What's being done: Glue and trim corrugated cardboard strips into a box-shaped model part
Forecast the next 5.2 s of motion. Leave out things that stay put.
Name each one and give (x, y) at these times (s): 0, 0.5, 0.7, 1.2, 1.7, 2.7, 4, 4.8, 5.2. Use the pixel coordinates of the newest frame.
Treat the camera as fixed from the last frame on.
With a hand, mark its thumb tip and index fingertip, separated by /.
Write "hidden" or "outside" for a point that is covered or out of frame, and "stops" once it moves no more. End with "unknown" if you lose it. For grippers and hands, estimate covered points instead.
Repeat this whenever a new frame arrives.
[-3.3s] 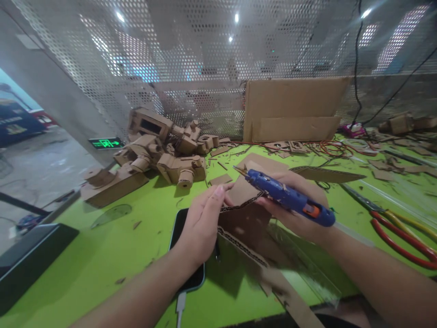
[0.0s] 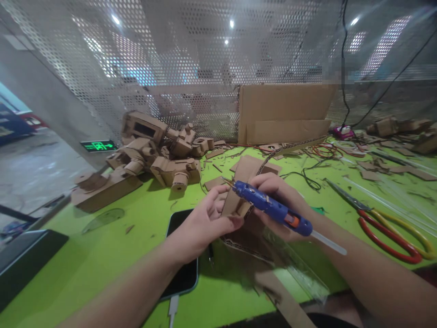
blue hot glue gun: (272, 208) (270, 214) (271, 214) (272, 188) (283, 169) (276, 168) (287, 173) (316, 184) (316, 184)
cardboard model part with long curved strip: (244, 202) (243, 206) (243, 206) (244, 200) (244, 199) (239, 194) (223, 171) (232, 186) (233, 187)
left hand: (244, 217)/(236, 188) (251, 226)/(243, 193) (252, 226)/(242, 194) (249, 218)/(232, 187) (251, 221)/(234, 188) (248, 213)/(229, 188) (219, 185)/(210, 168) (243, 204)/(217, 178) (243, 205)/(218, 179)
right hand: (259, 214)/(258, 202) (257, 221)/(257, 208) (256, 222)/(258, 207) (253, 201)/(267, 182) (271, 174)/(280, 165) (263, 173)/(278, 166) (291, 171)/(288, 158) (254, 168)/(240, 160) (257, 168)/(248, 159)

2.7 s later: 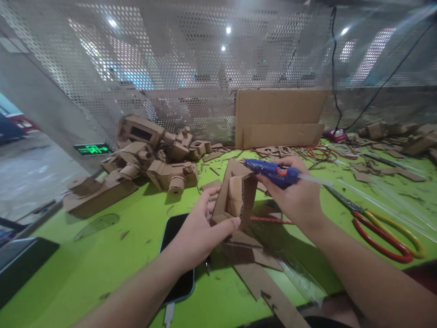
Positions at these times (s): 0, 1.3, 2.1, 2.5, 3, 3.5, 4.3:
blue hot glue gun: (272, 170) (284, 175) (301, 183) stops
cardboard model part with long curved strip: (236, 197) (220, 175) (229, 189) (230, 190) (234, 193) stops
left hand: (245, 216)/(227, 191) (216, 188)/(207, 171) (240, 207)/(214, 181) (240, 208)/(215, 183) (241, 208)/(218, 184) (238, 206)/(218, 187) (236, 204)/(215, 172)
right hand: (259, 176)/(274, 169) (287, 174)/(284, 161) (250, 171)/(237, 163) (254, 171)/(245, 162) (253, 173)/(244, 170) (251, 172)/(247, 170) (255, 172)/(241, 169)

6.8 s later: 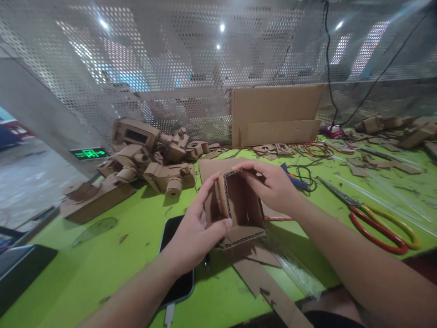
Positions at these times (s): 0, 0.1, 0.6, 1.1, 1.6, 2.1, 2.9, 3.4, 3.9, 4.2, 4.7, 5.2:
cardboard model part with long curved strip: (234, 204) (234, 204) (234, 204) (232, 202) (232, 200) (228, 197) (224, 190) (224, 191) (223, 189) (220, 188) (233, 199) (242, 214)
left hand: (235, 216)/(221, 175) (235, 215)/(222, 177) (236, 216)/(221, 174) (233, 217)/(218, 172) (232, 215)/(218, 173) (231, 215)/(215, 173) (226, 209)/(207, 164) (225, 207)/(208, 165) (219, 206)/(205, 164) (212, 205)/(194, 158) (224, 214)/(213, 170) (230, 236)/(225, 180)
right hand: (244, 174)/(233, 173) (244, 174)/(233, 173) (240, 176)/(235, 173) (241, 168)/(245, 170) (242, 166)/(250, 177) (241, 169)/(247, 185) (239, 178)/(241, 178) (237, 179)/(239, 178) (240, 174)/(242, 179) (258, 150)/(247, 168) (310, 126)/(274, 134) (254, 156)/(251, 144)

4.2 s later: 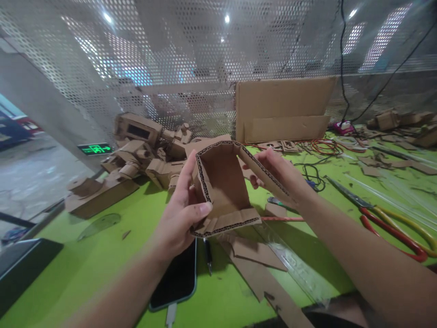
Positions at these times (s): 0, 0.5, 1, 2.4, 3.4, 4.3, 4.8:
blue hot glue gun: (309, 182) hidden hidden (286, 173) (294, 151) (270, 193) (257, 209)
cardboard model part with long curved strip: (224, 187) (237, 198) (247, 215) (221, 180) (224, 185) stops
left hand: (215, 205)/(196, 154) (229, 216)/(216, 168) (234, 239)/(229, 178) (202, 194)/(205, 165) (209, 197)/(207, 166) (215, 199)/(208, 171) unknown
right hand: (265, 147)/(253, 166) (325, 120)/(283, 130) (261, 154)/(257, 141) (292, 180)/(285, 164) (285, 153)/(263, 162) (260, 215)/(258, 207) (248, 232)/(258, 222)

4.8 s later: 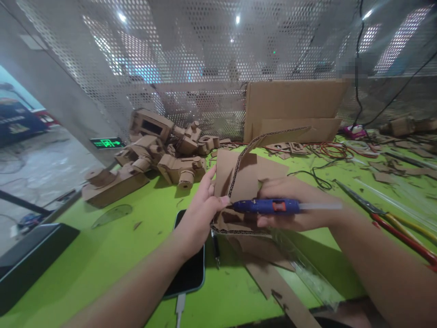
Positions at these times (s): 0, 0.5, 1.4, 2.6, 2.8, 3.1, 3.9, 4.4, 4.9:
blue hot glue gun: (268, 207) (260, 208) (256, 210) (261, 199) (262, 197) (261, 199) (260, 201) stops
right hand: (258, 229)/(267, 220) (256, 229)/(258, 219) (245, 229)/(269, 221) (251, 213)/(267, 214) (253, 211)/(270, 213) (252, 215)/(265, 216) (250, 215)/(272, 209) (247, 217)/(266, 214) (247, 214)/(270, 213)

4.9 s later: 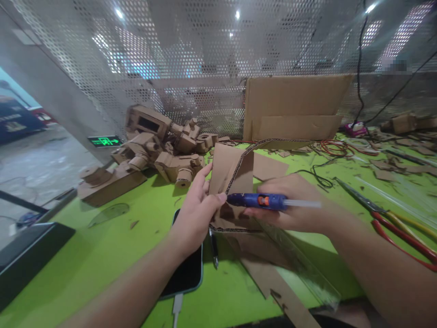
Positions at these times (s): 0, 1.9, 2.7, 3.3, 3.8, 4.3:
cardboard model part with long curved strip: (233, 183) (219, 179) (229, 182) (243, 201) (241, 201) (241, 196)
left hand: (227, 192)/(214, 165) (206, 177)/(208, 164) (212, 182)/(210, 163) (239, 204)/(228, 171) (237, 189)/(240, 182) (235, 186)/(235, 178)

